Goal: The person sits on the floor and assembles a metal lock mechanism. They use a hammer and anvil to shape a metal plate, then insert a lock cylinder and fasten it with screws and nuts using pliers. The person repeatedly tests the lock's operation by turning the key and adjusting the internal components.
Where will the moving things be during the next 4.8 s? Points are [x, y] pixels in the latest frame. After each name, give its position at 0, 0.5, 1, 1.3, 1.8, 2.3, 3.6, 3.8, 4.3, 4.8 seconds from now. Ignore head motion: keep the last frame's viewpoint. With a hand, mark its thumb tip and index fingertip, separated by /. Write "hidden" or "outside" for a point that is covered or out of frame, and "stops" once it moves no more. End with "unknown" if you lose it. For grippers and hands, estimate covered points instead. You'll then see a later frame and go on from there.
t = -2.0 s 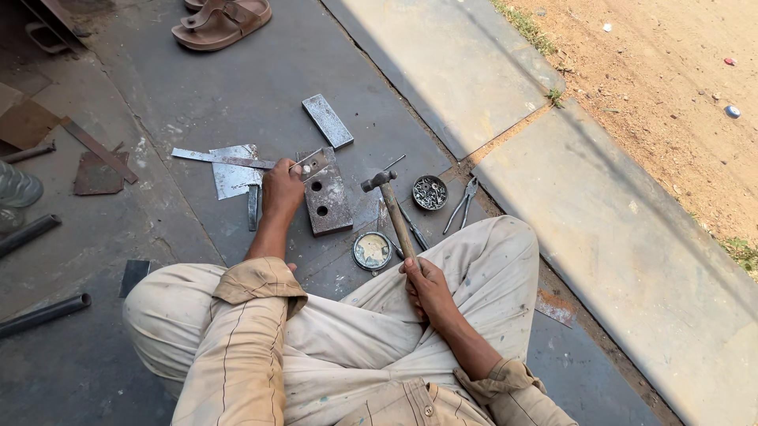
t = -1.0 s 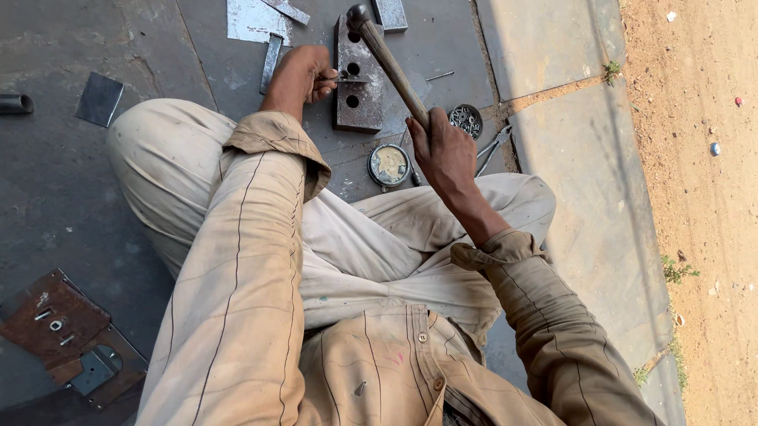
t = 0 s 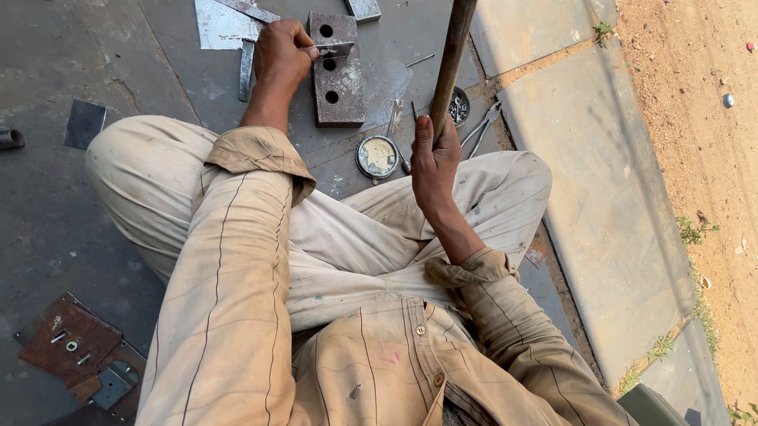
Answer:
ball-peen hammer with wooden handle: [451, 53] [406, 90] [444, 96] [427, 97] [422, 94] [428, 99] [430, 104] [430, 115] [399, 81] [352, 96]
small silver plate with holes: [334, 50] [341, 56] [387, 154] [386, 163] [387, 155] [374, 148] [320, 67] [320, 67] [323, 78] [321, 80]
small metal washer: hidden [333, 59] [367, 150] hidden hidden hidden hidden hidden [244, 82] [244, 82]
left hand: [322, 49]/[312, 43] [330, 53]/[321, 46] [378, 146]/[389, 130] [382, 157]/[384, 146] [384, 152]/[381, 147] [282, 99]/[275, 89] [303, 62]/[297, 66] [302, 63]/[297, 73] [299, 77]/[293, 80] [303, 77]/[295, 80]
right hand: [420, 121]/[420, 138] [391, 143]/[390, 154] [409, 141]/[411, 145] [395, 143]/[403, 143] [392, 140]/[400, 134] [396, 138]/[402, 136] [395, 84]/[388, 103] [387, 88]/[381, 109] [382, 144]/[386, 148] [359, 144]/[374, 152]

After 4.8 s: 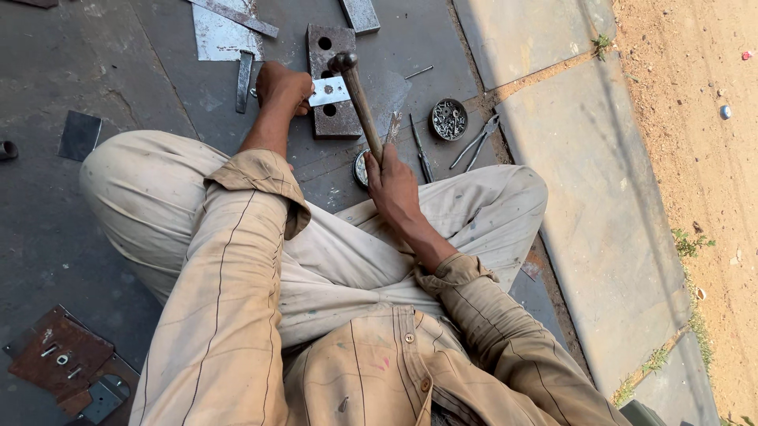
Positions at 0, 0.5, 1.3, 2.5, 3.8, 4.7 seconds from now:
ball-peen hammer with wooden handle: [361, 106] [370, 109] [406, 116] [383, 101] [373, 107] [378, 94]
small silver plate with holes: [329, 90] [332, 89] [332, 66] [322, 75] [326, 88] [325, 89]
left hand: [312, 87]/[304, 90] [308, 85]/[305, 88] [330, 105]/[328, 93] [305, 85]/[306, 90] [314, 99]/[309, 100] [311, 101]/[311, 103]
right hand: [367, 153]/[382, 160] [371, 152]/[386, 160] [389, 151]/[388, 168] [386, 143]/[399, 155] [378, 143]/[395, 156] [379, 129]/[397, 142]

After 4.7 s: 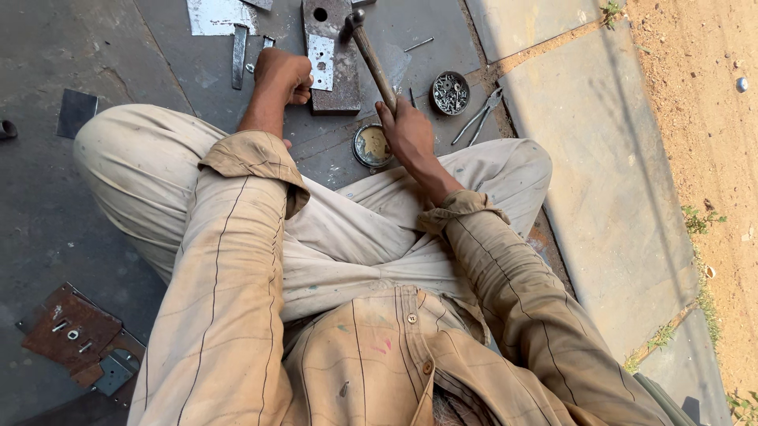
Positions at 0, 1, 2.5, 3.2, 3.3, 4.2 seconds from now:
ball-peen hammer with wooden handle: [373, 65] [395, 68] [466, 84] stops
small silver plate with holes: [320, 63] [317, 50] [388, 114] [465, 174] [482, 187] [410, 151]
rusty lock body: [82, 343] [82, 343] [82, 343] [340, 120] [387, 154] [381, 179]
left hand: [306, 76]/[306, 78] [301, 64]/[298, 65] [60, 288]/outside [324, 124]/[327, 87] [375, 141]/[381, 120] [382, 144]/[398, 151]
right hand: [376, 103]/[395, 117] [389, 103]/[397, 123] [395, 124]/[398, 106] [483, 162]/[477, 145] [496, 174]/[488, 156] [417, 145]/[427, 114]

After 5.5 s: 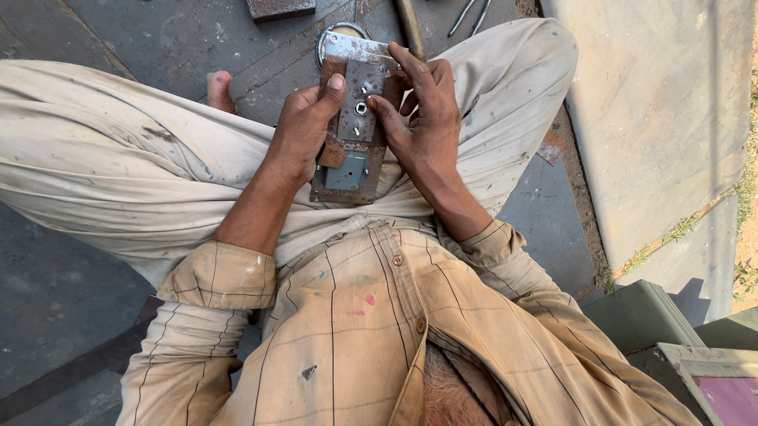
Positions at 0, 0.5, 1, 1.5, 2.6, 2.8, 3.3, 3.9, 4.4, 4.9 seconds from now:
small silver plate with holes: [361, 104] [358, 106] [361, 109] [360, 106] [309, 28] [303, 29] [292, 33] stops
rusty lock body: [354, 122] [353, 123] [354, 126] [359, 126] [319, 63] [315, 63] [268, 78] stops
left hand: [336, 76]/[357, 100] [341, 83]/[355, 101] [338, 80]/[363, 96] [335, 71]/[362, 88] [310, 26]/[305, 27] [303, 26]/[301, 27] [56, 66]/outside outside outside unknown
right hand: [369, 106]/[393, 49] [357, 152]/[366, 63] [359, 154]/[371, 66] [409, 90]/[421, 54] [419, 78]/[426, 49] [425, 79]/[429, 53] [432, 66]/[431, 49] [429, 34]/[429, 28] [448, 38]/[445, 32] [425, 49]/[417, 39]

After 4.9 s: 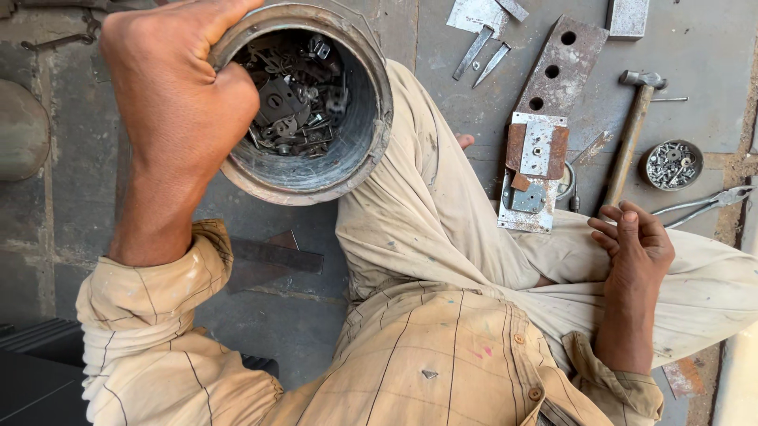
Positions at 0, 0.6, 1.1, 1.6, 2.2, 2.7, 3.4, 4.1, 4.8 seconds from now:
teal bucket of metal parts: [296, 104] [346, 81] [368, 86] [317, 77] [336, 85] [341, 88] [354, 111] [310, 116] [323, 118]
left hand: [210, 56]/outside [247, 48]/[292, 5] [338, 15]/outside [314, 6]/[308, 8] outside/[272, 39] outside/[270, 28] outside outside outside
right hand: [632, 212]/[624, 203] [627, 190]/[622, 181] [321, 115]/[297, 93] [348, 127]/[348, 124] [303, 100]/[285, 88] [291, 83]/[289, 69] [261, 54]/[262, 44] [284, 79]/[293, 54] [250, 69]/[259, 64]

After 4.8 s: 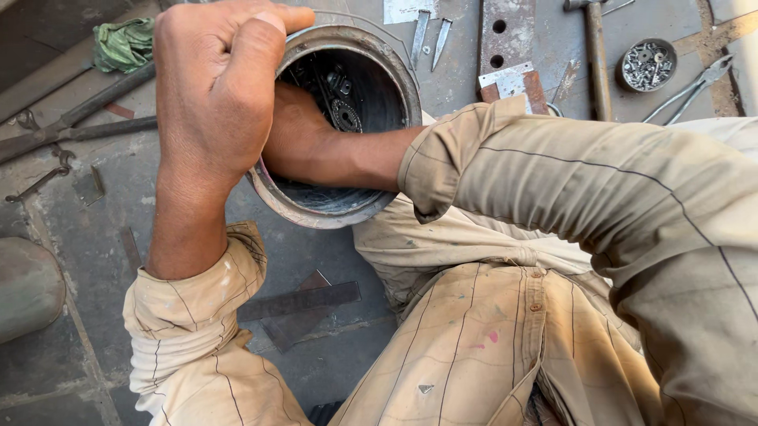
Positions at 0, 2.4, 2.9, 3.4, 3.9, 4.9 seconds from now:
small silver plate with holes: [512, 88] [512, 88] [504, 99] [535, 77] [587, 126] [560, 149]
rusty lock body: [513, 90] [513, 90] [531, 119] [569, 94] [653, 129] [594, 134]
teal bucket of metal parts: [332, 124] hidden hidden [237, 178] stops
right hand: [235, 123]/[240, 116] [587, 142]/[588, 134] [516, 110]/[520, 127] [554, 96]/[549, 112] [593, 152]/[581, 169] [657, 160]/[646, 156]

